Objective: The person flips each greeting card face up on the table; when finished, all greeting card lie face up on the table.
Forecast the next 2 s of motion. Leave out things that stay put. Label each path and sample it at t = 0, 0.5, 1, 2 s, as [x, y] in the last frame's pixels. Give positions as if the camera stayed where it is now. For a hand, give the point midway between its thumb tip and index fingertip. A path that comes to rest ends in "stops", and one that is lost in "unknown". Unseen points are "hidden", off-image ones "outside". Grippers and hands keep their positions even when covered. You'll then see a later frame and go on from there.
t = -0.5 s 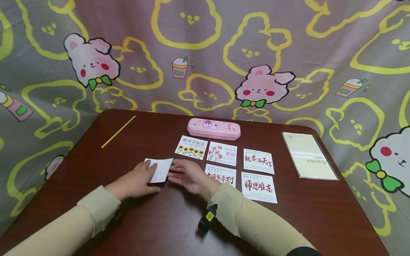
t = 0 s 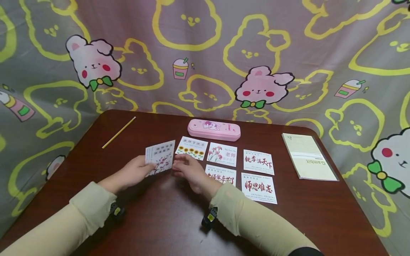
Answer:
white greeting card with red plum blossoms: [160, 157] [166, 154] [174, 158] [180, 170]
left hand: [159, 163] [166, 156] [159, 154] [168, 171]
right hand: [174, 160] [177, 165] [189, 160] [193, 172]

